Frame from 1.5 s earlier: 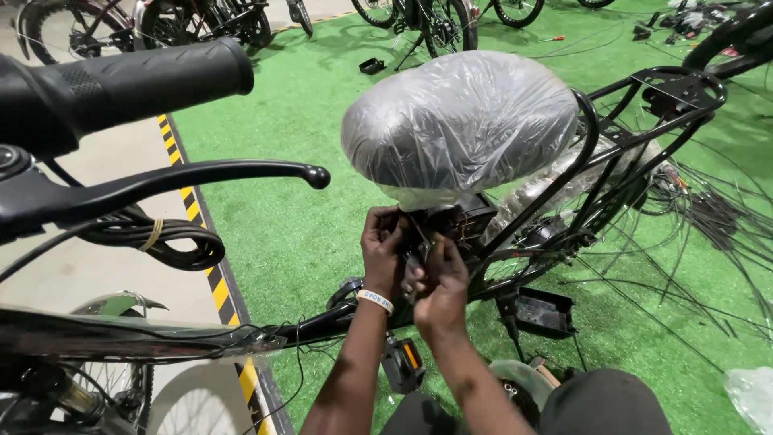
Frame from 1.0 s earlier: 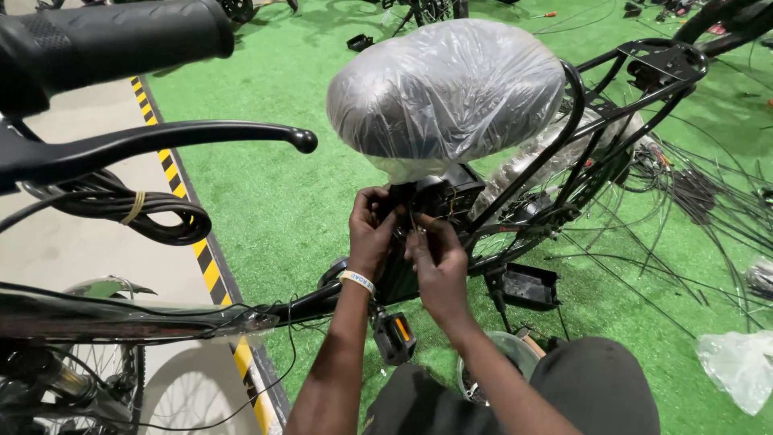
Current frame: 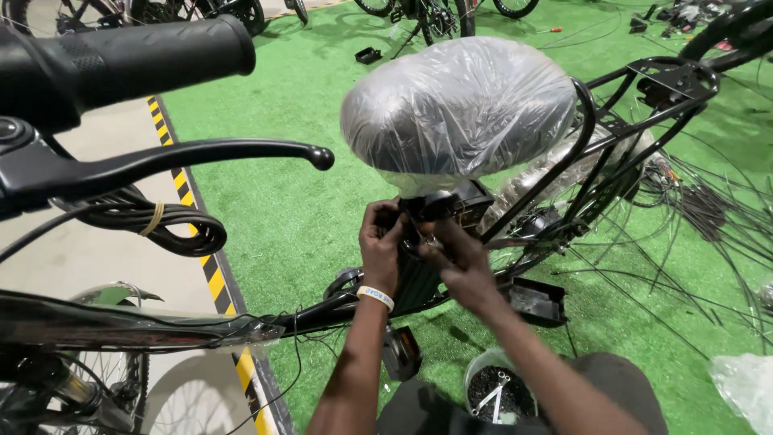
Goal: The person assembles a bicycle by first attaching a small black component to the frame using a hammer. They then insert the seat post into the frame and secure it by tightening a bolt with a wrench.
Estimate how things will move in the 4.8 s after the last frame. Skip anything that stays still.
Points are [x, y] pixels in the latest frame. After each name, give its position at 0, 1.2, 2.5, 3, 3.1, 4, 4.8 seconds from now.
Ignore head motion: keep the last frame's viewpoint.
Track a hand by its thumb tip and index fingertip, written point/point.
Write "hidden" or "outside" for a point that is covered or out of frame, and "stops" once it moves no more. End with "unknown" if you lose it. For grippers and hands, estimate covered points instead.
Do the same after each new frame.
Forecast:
left hand: [405, 218]/[397, 210] [401, 224]/[409, 228] [411, 229]/[413, 229] [404, 226]/[414, 224] [404, 226]/[415, 223] [404, 214]/[391, 206] [409, 230]/[406, 229]
right hand: [429, 254]/[423, 228] [432, 251]/[433, 256] [426, 247]/[423, 236] [426, 270]/[438, 260] [438, 271]/[451, 263] [422, 254]/[422, 226] [431, 251]/[427, 238]

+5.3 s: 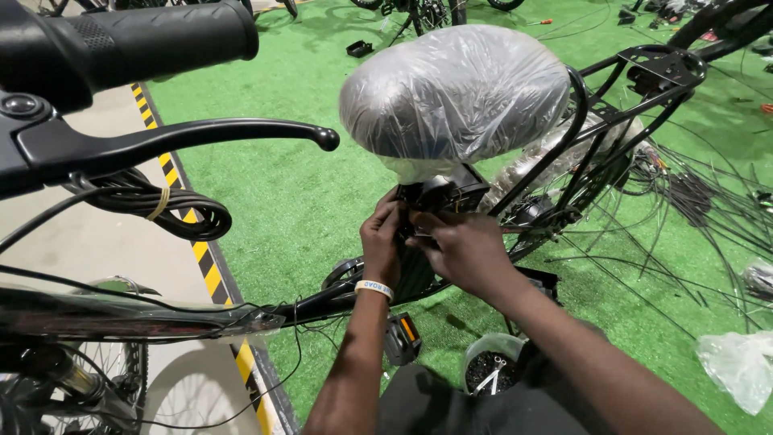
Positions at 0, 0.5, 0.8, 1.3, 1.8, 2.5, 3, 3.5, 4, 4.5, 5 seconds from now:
small silver wrench: [420, 233] [444, 197] [420, 231] [421, 233] [421, 232] [420, 232] [420, 231] [426, 234] [418, 226] [424, 228] [425, 244]
left hand: [401, 211]/[410, 210] [405, 210]/[413, 211] [401, 218]/[413, 217] [410, 221]/[417, 218] [402, 219]/[410, 212] [406, 219]/[414, 210] [403, 216]/[409, 212] [407, 210]/[398, 196] [408, 211]/[400, 197] [411, 217]/[412, 219] [408, 217]/[415, 217]
right hand: [421, 252]/[426, 240] [450, 190]/[442, 198] [404, 235]/[415, 221] [416, 244]/[424, 215] [431, 252]/[420, 223] [434, 237]/[428, 242] [438, 257]/[441, 251] [448, 257]/[432, 223] [432, 226]/[425, 232] [424, 241]/[423, 231] [409, 249]/[424, 237]

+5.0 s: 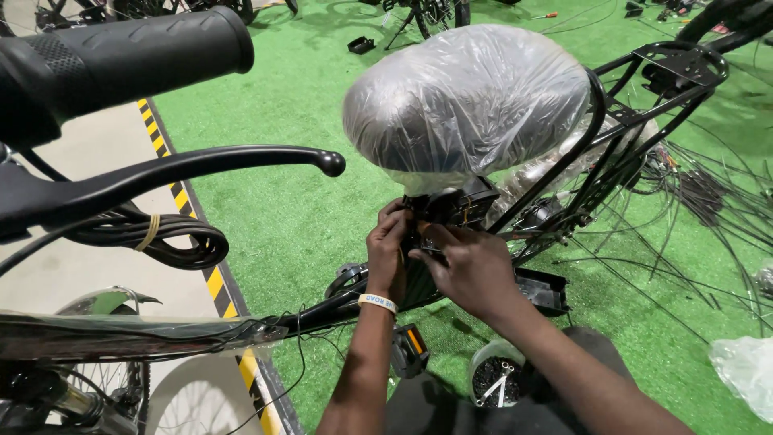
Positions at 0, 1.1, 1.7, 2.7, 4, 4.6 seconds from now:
small silver wrench: [428, 248] [431, 238] [432, 240] [430, 237] [425, 230] [425, 238]
left hand: [409, 218]/[417, 217] [408, 222]/[417, 227] [412, 225]/[420, 221] [408, 214]/[416, 212] [393, 215]/[395, 204] [393, 226]/[394, 205]
right hand: [411, 253]/[427, 240] [450, 260]/[431, 229] [417, 254]/[424, 236] [450, 261]/[458, 253] [430, 235]/[433, 226] [441, 242]/[431, 232]

